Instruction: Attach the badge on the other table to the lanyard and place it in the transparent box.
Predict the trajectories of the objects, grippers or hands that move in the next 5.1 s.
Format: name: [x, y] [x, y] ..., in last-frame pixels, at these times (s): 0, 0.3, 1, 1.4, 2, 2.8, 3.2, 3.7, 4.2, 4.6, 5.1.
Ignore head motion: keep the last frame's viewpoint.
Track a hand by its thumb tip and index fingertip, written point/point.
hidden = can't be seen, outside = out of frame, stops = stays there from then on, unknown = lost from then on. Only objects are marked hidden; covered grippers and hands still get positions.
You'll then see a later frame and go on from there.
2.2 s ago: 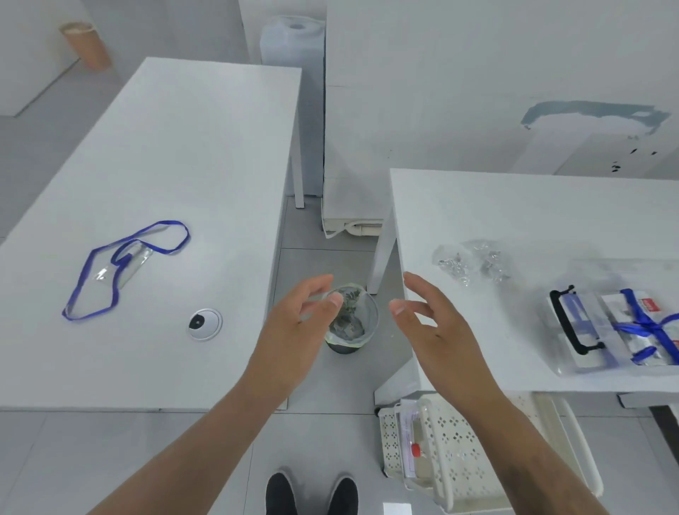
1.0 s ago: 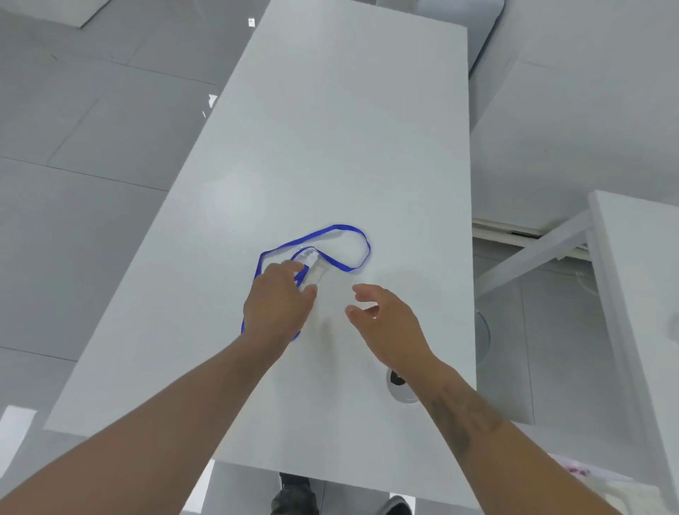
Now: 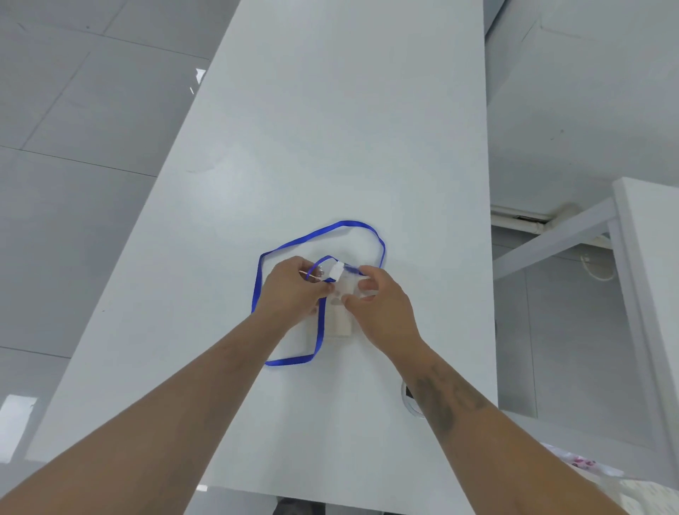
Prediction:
clear badge holder with blue lanyard: [336, 297] [379, 291] [501, 349] [488, 308] [489, 307] [490, 331] [587, 476] outside outside outside outside
left hand: [334, 285]/[321, 277] [345, 291]/[338, 280] [493, 354]/[494, 345] [486, 336]/[479, 325] [466, 307]/[462, 305] [474, 334]/[471, 339] [547, 440]/[545, 445] [659, 473]/[644, 480] outside outside outside
right hand: [344, 294]/[357, 270] [390, 289]/[382, 281] [502, 349]/[514, 325] [511, 344]/[520, 335] [502, 374]/[474, 369] [507, 367]/[483, 388] [656, 406]/[644, 409] outside outside outside outside

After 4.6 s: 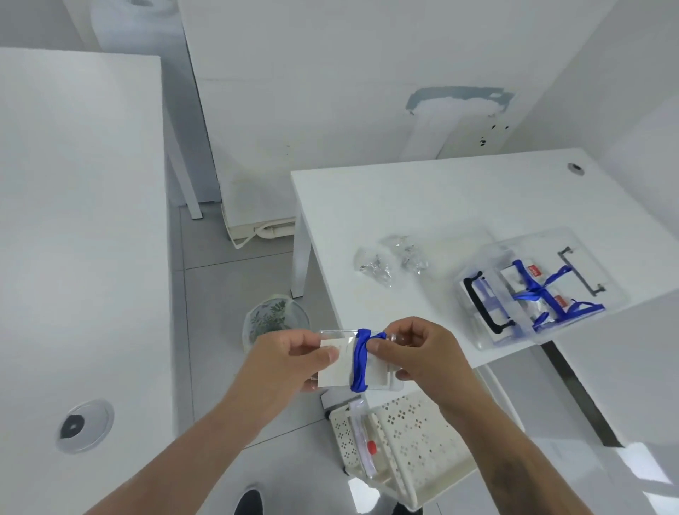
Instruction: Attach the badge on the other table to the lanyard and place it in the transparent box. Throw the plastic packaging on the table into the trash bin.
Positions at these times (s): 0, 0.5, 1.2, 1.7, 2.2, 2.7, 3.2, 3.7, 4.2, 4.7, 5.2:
clear badge holder with blue lanyard: [358, 360] [559, 316] [557, 297] [557, 301] [551, 304] [551, 304] [551, 304] [551, 304] [551, 304] hidden hidden
small crumpled clear plastic wrapper: [375, 265] [375, 265] [375, 265] [375, 265] [375, 265] [375, 265] [392, 268] [352, 248] [288, 271] [263, 308] [265, 317]
larger crumpled clear plastic wrapper: [406, 254] [406, 254] [406, 254] [406, 254] [406, 254] [406, 254] [402, 246] [400, 242] [346, 263] [301, 308] [297, 321]
left hand: [334, 350]/[337, 349] [536, 308]/[543, 302] [539, 284]/[541, 291] [545, 283]/[529, 279] [542, 267]/[531, 253] [391, 272]/[390, 252] [377, 268]/[394, 252] [355, 248]/[354, 229] [301, 277]/[287, 262] [269, 315]/[262, 302] [269, 325]/[257, 315]
right hand: [371, 342]/[384, 341] [575, 302]/[580, 293] [570, 276]/[568, 268] [575, 279]/[570, 270] [579, 254]/[571, 236] [444, 245]/[441, 230] [413, 252]/[408, 231] [394, 243]/[399, 223] [345, 267]/[354, 239] [297, 316]/[307, 289] [292, 325]/[307, 306]

